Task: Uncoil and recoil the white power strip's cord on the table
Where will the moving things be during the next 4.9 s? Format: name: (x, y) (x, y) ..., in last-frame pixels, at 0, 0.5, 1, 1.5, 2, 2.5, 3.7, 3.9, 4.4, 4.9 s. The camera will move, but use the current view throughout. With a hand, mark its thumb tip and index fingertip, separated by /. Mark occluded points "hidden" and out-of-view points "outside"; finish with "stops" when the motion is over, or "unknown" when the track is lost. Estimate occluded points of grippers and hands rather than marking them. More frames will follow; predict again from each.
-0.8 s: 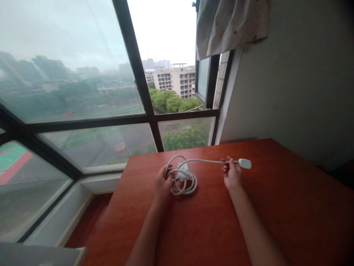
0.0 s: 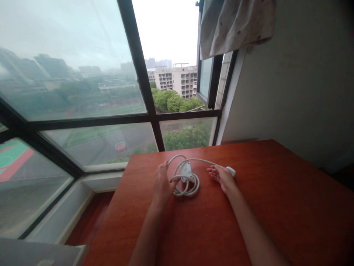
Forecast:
white power strip with cord: (186, 172) (187, 173) (186, 172) (189, 168) (195, 170) (196, 171) (171, 159) (151, 157) (150, 177) (155, 189)
left hand: (175, 176)/(169, 162) (188, 188)/(188, 191) (187, 189)/(186, 190) (189, 187)/(191, 185) (188, 187)/(194, 184) (188, 186)/(194, 184) (165, 169)/(168, 171) (159, 168)/(160, 170) (162, 173)/(163, 169) (158, 175)/(161, 168)
right hand: (213, 166)/(212, 167) (197, 181)/(193, 179) (194, 183)/(191, 180) (198, 173)/(196, 173) (204, 167)/(202, 167) (205, 167)/(201, 161) (207, 165)/(205, 163) (206, 167)/(203, 166) (202, 173)/(198, 171) (204, 171)/(199, 169)

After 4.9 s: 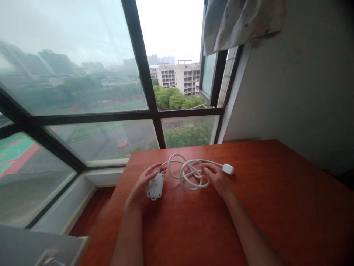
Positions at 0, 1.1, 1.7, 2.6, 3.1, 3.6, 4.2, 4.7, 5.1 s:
left hand: (159, 172)/(162, 165) (161, 168)/(160, 163) (179, 183)/(181, 186) (183, 177)/(188, 174) (186, 181)/(191, 177) (183, 185)/(191, 173) (191, 185)/(195, 175) (184, 183)/(189, 175) (170, 177)/(177, 166)
right hand: (205, 169)/(200, 167) (205, 169)/(200, 166) (214, 165)/(213, 162) (194, 182)/(191, 170) (198, 181)/(193, 171) (192, 187)/(190, 173) (191, 187)/(193, 174) (188, 187)/(193, 190) (188, 199)/(195, 202)

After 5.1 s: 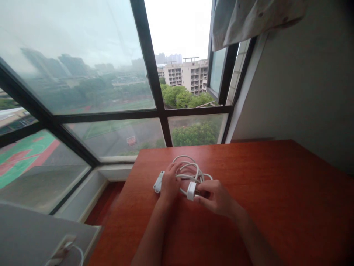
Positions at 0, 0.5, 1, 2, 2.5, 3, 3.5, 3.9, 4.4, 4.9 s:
left hand: (177, 175)/(184, 164) (178, 176)/(185, 168) (176, 175)/(182, 169) (185, 172)/(188, 169) (190, 179)/(191, 168) (184, 169)/(186, 167) (185, 170)/(186, 169) (187, 172)/(189, 171) (194, 180)/(198, 183) (194, 179)/(199, 182)
right hand: (195, 198)/(202, 201) (186, 214)/(192, 212) (196, 249)/(199, 245) (232, 217)/(218, 205) (210, 201)/(206, 194) (216, 210)/(206, 202) (265, 192)/(260, 183) (260, 164)/(253, 166) (233, 152)/(231, 150) (236, 155)/(238, 160)

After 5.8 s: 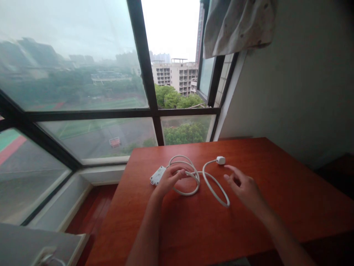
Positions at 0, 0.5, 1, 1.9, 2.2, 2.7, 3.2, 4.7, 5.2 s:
white power strip with cord: (158, 176) (158, 176) (158, 176) (163, 174) (164, 174) (164, 174) (165, 171) (188, 159) (190, 154)
left hand: (186, 172)/(189, 172) (186, 172)/(190, 171) (190, 183)/(190, 187) (184, 215)/(189, 209) (186, 216)/(190, 211) (184, 205)/(189, 201) (175, 170)/(171, 163) (178, 187)/(178, 185) (168, 191)/(171, 194)
right hand: (226, 176)/(224, 168) (218, 195)/(214, 189) (217, 201)/(211, 200) (233, 192)/(227, 193) (246, 198)/(233, 193) (223, 182)/(215, 178) (192, 162)/(191, 163) (212, 153)/(209, 151) (217, 156)/(215, 152)

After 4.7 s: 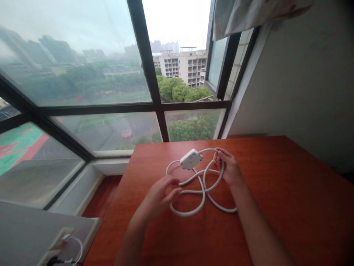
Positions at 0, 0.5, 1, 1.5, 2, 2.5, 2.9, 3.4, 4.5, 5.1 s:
white power strip with cord: (191, 159) (194, 155) (208, 178) (213, 209) (175, 193) (164, 174) (165, 173) (164, 173) (164, 173) (163, 170)
left hand: (179, 189)/(180, 186) (169, 192)/(172, 195) (170, 180)/(170, 180) (175, 168)/(176, 170) (202, 165)/(203, 168) (193, 228)/(193, 232) (185, 223)/(182, 226) (178, 221)/(178, 227) (175, 219)/(175, 227) (168, 186)/(168, 184)
right hand: (218, 153)/(216, 150) (225, 159)/(222, 154) (241, 182)/(235, 175) (237, 197)/(237, 202) (186, 220)/(182, 220) (183, 246)/(180, 251) (216, 192)/(214, 192) (245, 181)/(242, 178) unknown

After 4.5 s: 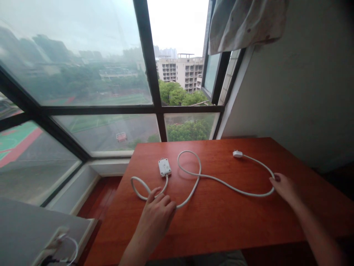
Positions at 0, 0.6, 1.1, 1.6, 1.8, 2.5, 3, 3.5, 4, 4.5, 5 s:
white power strip with cord: (164, 168) (164, 165) (163, 166) (165, 167) (167, 168) (173, 169) (169, 168) (176, 168) stops
left hand: (174, 206)/(174, 213) (169, 176)/(169, 175) (160, 146)/(161, 151) (161, 156)/(160, 153) (166, 160)/(164, 154) (170, 161)/(167, 158) (192, 168)/(194, 171) unknown

